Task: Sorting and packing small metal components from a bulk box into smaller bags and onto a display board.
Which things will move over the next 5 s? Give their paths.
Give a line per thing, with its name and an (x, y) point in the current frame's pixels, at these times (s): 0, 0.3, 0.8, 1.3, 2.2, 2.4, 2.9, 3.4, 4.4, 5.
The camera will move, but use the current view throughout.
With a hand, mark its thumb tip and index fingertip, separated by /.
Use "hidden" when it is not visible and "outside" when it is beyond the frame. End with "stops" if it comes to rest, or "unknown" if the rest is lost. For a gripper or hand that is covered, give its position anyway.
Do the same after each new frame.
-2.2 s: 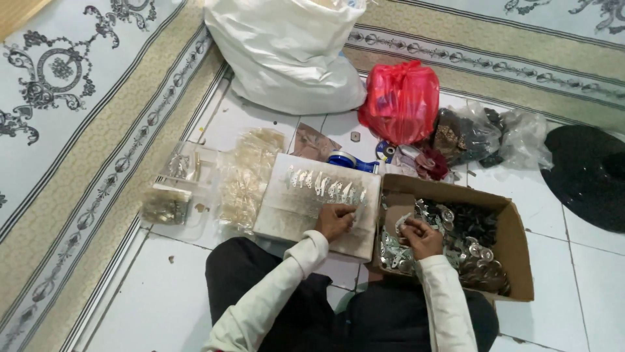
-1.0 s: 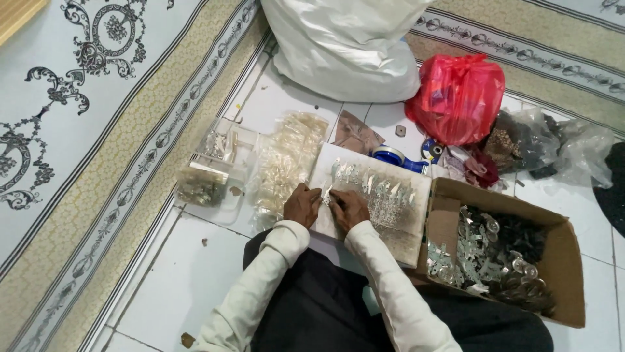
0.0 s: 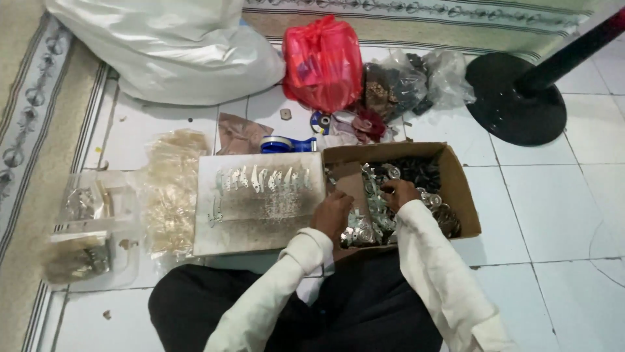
curved silver metal plate: hidden hidden hidden hidden hidden hidden (370, 184) (357, 187) (219, 208) (221, 208)
curved silver metal plate: hidden hidden hidden hidden hidden hidden (388, 192) (382, 179) (233, 206) (232, 210)
left hand: (351, 205)/(352, 202) (369, 197)/(367, 187) (368, 207)/(370, 196) (369, 185)/(369, 187) (377, 183)/(377, 180) (367, 187)/(374, 179) (374, 184)/(370, 176) (360, 188)/(354, 185) (223, 209)/(222, 207) (229, 219)/(228, 219)
right hand: (387, 193)/(383, 187) (388, 202)/(384, 193) (386, 202)/(383, 197) (388, 188)/(386, 188) (391, 194)/(388, 190) (387, 199)/(387, 193) (388, 197)/(387, 194) (380, 182)/(381, 184) (238, 210)/(241, 200) (242, 219)/(239, 203)

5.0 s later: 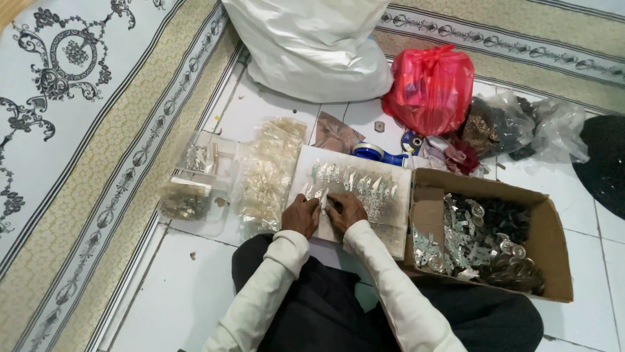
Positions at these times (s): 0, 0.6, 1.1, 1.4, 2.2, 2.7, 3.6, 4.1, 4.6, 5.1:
curved silver metal plate: hidden hidden hidden hidden (461, 223) (463, 216) (332, 198) (333, 196) (332, 196) (326, 195)
curved silver metal plate: hidden hidden hidden hidden (474, 218) (470, 217) (339, 200) (340, 200) (338, 200) (333, 196)
left hand: (320, 207)/(317, 207) (335, 209)/(335, 203) (451, 228)/(451, 226) (436, 227)/(439, 222) (459, 223)/(458, 220) (462, 215)/(461, 215) (329, 202)/(329, 198) (333, 207)/(335, 206) (330, 207)/(332, 206) (436, 222)/(438, 221)
right hand: (328, 210)/(328, 196) (360, 207)/(358, 194) (473, 236)/(466, 229) (453, 232)/(453, 229) (464, 223)/(467, 221) (469, 216)/(470, 214) (341, 201)/(343, 195) (344, 208)/(341, 194) (339, 209)/(338, 196) (465, 220)/(460, 214)

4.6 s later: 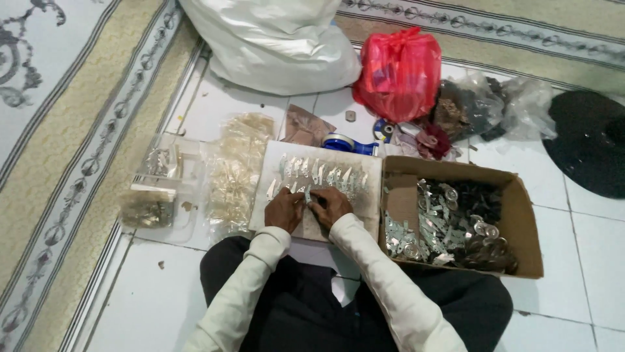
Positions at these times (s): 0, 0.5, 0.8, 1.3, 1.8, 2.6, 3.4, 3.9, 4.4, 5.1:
curved silver metal plate: hidden hidden hidden hidden hidden (345, 215) (322, 200) stops
left hand: (301, 203)/(303, 201) (409, 210)/(410, 208) (419, 218)/(417, 217) (420, 222)/(416, 224) (420, 214)/(418, 217) (317, 204)/(317, 200) (309, 203)/(308, 197) (311, 207)/(310, 203) (374, 209)/(377, 207) (416, 215)/(415, 214)
right hand: (310, 204)/(309, 191) (437, 205)/(433, 200) (437, 220)/(439, 214) (435, 219)/(437, 215) (448, 217)/(444, 212) (346, 213)/(346, 205) (327, 210)/(326, 197) (322, 210)/(320, 199) (408, 199)/(404, 189) (428, 223)/(430, 217)

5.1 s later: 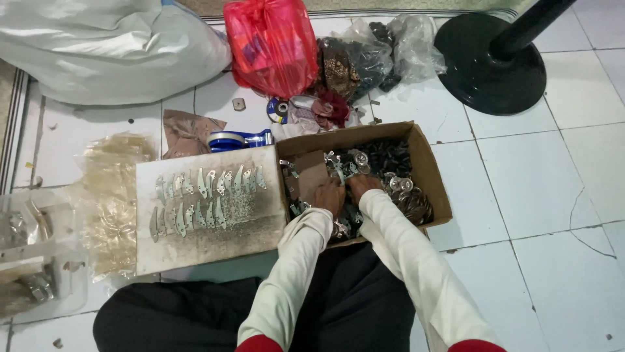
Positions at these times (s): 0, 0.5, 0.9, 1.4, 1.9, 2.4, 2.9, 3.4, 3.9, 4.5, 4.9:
curved silver metal plate: hidden hidden hidden (340, 173) (298, 190) (232, 209) (229, 214) stops
curved silver metal plate: hidden hidden hidden (354, 178) (326, 191) (256, 210) (245, 210) (240, 212) stops
left hand: (338, 189)/(339, 188) (339, 197)/(341, 194) (342, 185)/(343, 169) (341, 173)/(340, 171) (295, 192)/(295, 189) (234, 214)/(232, 210) (223, 220)/(224, 211) (232, 223)/(234, 217) (304, 205)/(306, 201) (335, 200)/(336, 184) (330, 195)/(331, 182)
right hand: (353, 193)/(353, 186) (355, 195)/(355, 191) (356, 194)/(357, 188) (353, 182)/(356, 178) (328, 194)/(329, 192) (258, 213)/(259, 204) (253, 213)/(244, 202) (247, 220)/(240, 207) (354, 178)/(350, 170) (351, 192)/(352, 190) (352, 195)/(353, 191)

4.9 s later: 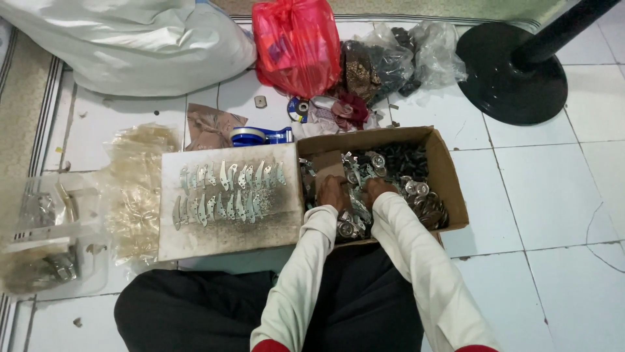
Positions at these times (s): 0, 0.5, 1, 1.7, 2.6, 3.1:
curved silver metal plate: hidden hidden hidden (355, 179) (347, 178) (297, 198)
curved silver metal plate: hidden hidden hidden hidden (362, 191) (355, 172)
left hand: (345, 194)/(346, 181) (346, 195)/(347, 184) (344, 188)/(348, 184) (357, 185)/(356, 178) (348, 177)/(345, 173) (296, 204)/(295, 201)
right hand: (367, 195)/(368, 191) (366, 196)/(370, 191) (365, 197)/(366, 187) (357, 180)/(360, 175) (361, 200)/(362, 197) (357, 174)/(359, 169)

